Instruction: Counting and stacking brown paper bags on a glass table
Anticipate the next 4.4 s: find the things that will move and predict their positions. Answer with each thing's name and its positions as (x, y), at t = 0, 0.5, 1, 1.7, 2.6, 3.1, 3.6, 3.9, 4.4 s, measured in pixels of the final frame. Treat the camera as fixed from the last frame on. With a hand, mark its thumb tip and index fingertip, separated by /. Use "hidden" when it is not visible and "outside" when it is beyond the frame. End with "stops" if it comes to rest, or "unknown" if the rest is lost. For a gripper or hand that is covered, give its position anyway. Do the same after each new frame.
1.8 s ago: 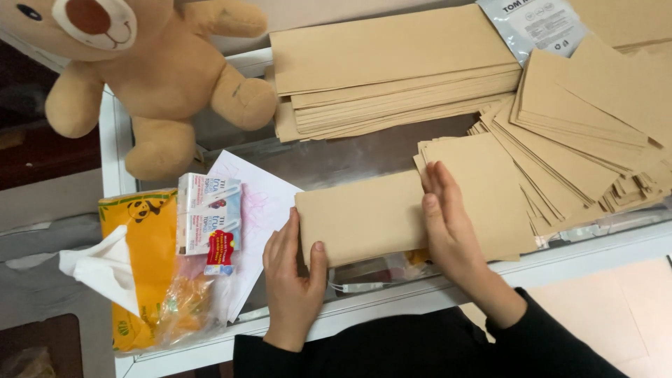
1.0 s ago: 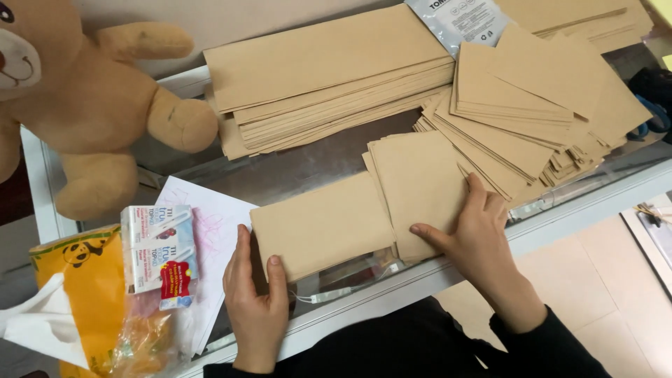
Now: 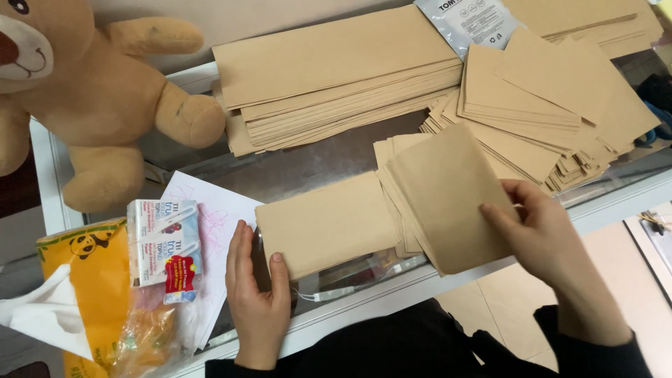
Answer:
thin bundle of brown paper bags: (454, 200) (374, 204) (338, 217) (329, 229) hidden hidden hidden hidden hidden
thin bundle of brown paper bags: hidden (430, 201) (430, 201) (430, 201) (430, 201) (439, 203) (465, 150) (343, 242) (295, 230)
left hand: (274, 258)/(249, 228) (277, 260)/(237, 229) (276, 257)/(274, 237) (334, 304)/(263, 235) (347, 273)/(300, 176) (295, 254)/(268, 223) (268, 250)/(250, 224) (243, 253)/(236, 226) (272, 261)/(244, 236)
right hand: (486, 205)/(484, 195) (443, 198)/(418, 187) (387, 227)/(393, 155) (368, 285)/(390, 185) (381, 260)/(420, 174) (430, 251)/(497, 191) (516, 174)/(526, 159) (409, 187)/(402, 170) (368, 204)/(392, 160)

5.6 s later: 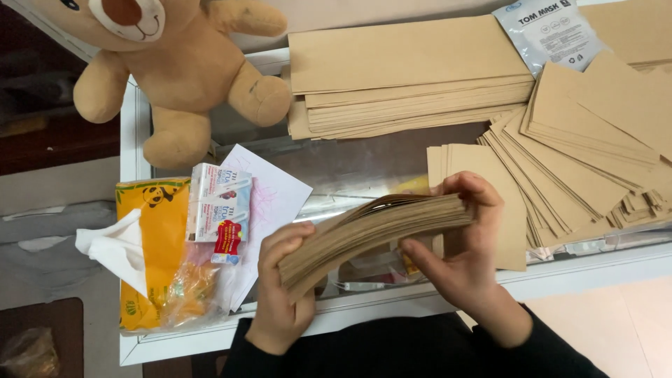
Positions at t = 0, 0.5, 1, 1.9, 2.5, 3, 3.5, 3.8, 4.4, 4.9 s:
thick stack of brown paper bags: (374, 235) (368, 237) (364, 223) (359, 226) (359, 230) (350, 226) stops
left hand: (310, 265)/(298, 240) (315, 258)/(307, 238) (328, 242)/(307, 216) (318, 248)/(287, 208) (322, 253)/(294, 220) (310, 245)/(282, 225) (306, 241)/(275, 218) (303, 243)/(270, 216) (299, 240)/(309, 227) (297, 237)/(307, 224)
right hand: (408, 241)/(458, 180) (398, 236)/(413, 207) (392, 239)/(406, 189) (388, 243)/(403, 187) (385, 251)/(413, 184) (409, 222)/(401, 207) (400, 212)/(395, 202) (404, 216)/(420, 189) (461, 250)/(524, 213) (452, 251)/(530, 209)

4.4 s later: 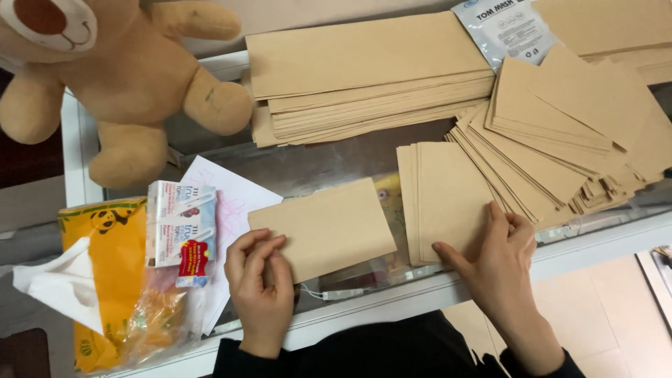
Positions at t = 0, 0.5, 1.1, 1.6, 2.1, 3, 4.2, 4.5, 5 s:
thin bundle of brown paper bags: (448, 203) (445, 201) (439, 201) (420, 214) (410, 210) (411, 208) (421, 207) (491, 151) (439, 180)
right hand: (438, 247)/(495, 206) (429, 249)/(500, 202) (425, 250)/(483, 235) (410, 265)/(464, 241) (419, 252)/(464, 237) (421, 245)/(449, 228) (439, 230)/(448, 197) (520, 218)/(527, 171) (469, 219)/(465, 188)

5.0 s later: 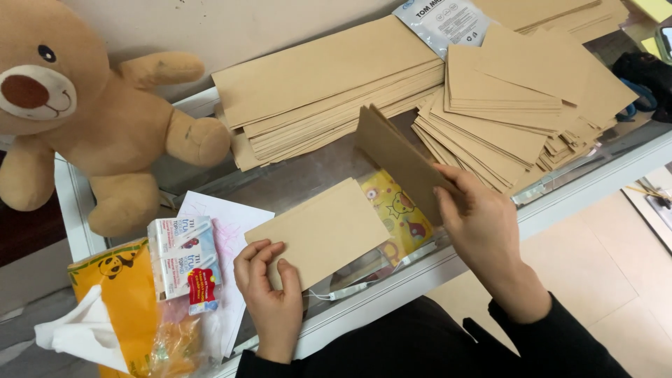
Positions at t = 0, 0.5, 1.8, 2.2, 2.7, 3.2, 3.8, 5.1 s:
thick stack of brown paper bags: (318, 235) (318, 235) (318, 235) (326, 252) (349, 254) (365, 262) (339, 253) (336, 243)
thin bundle of brown paper bags: (404, 164) (411, 171) (318, 213) (318, 224) hidden hidden hidden hidden
left hand: (280, 263)/(283, 246) (274, 265)/(278, 249) (233, 260)/(230, 251) (275, 237)/(269, 231) (310, 280)/(290, 249) (339, 315)/(293, 265) (309, 286)/(278, 266) (314, 269)/(263, 232)
right hand: (444, 194)/(434, 167) (443, 198)/(439, 184) (355, 208)/(360, 192) (342, 227)/(368, 199) (361, 237)/(372, 200) (387, 263)/(405, 211) (363, 255)/(371, 216) (461, 167)/(411, 143)

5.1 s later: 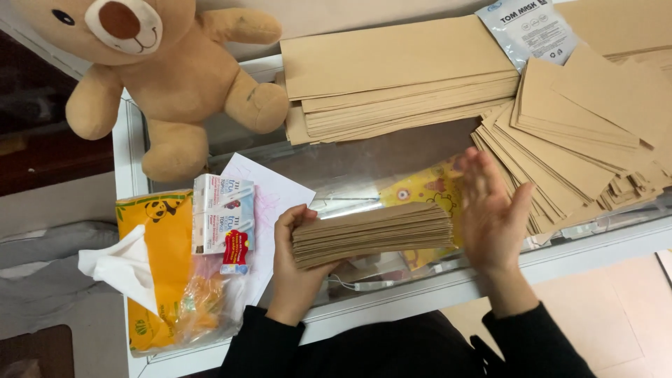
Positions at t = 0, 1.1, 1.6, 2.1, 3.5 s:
thick stack of brown paper bags: (373, 234) (378, 225) (377, 230) (383, 225) (381, 221)
left hand: (348, 256)/(305, 208) (358, 246)/(324, 225) (361, 256)/(335, 220) (362, 260)/(323, 204) (354, 244)/(326, 215)
right hand: (531, 185)/(475, 150) (477, 177)/(410, 180) (471, 178)/(412, 193) (482, 170)/(418, 175) (469, 180)/(413, 171)

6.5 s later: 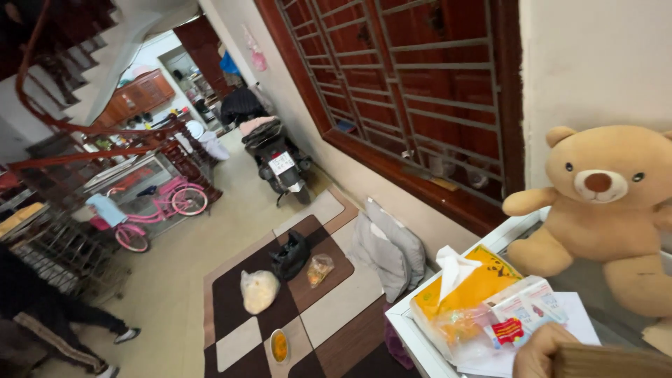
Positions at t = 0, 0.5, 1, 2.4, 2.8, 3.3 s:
thick stack of brown paper bags: (620, 363) (636, 323) outside outside outside outside
left hand: (611, 364)/(591, 342) (612, 348)/(555, 323) outside outside outside outside

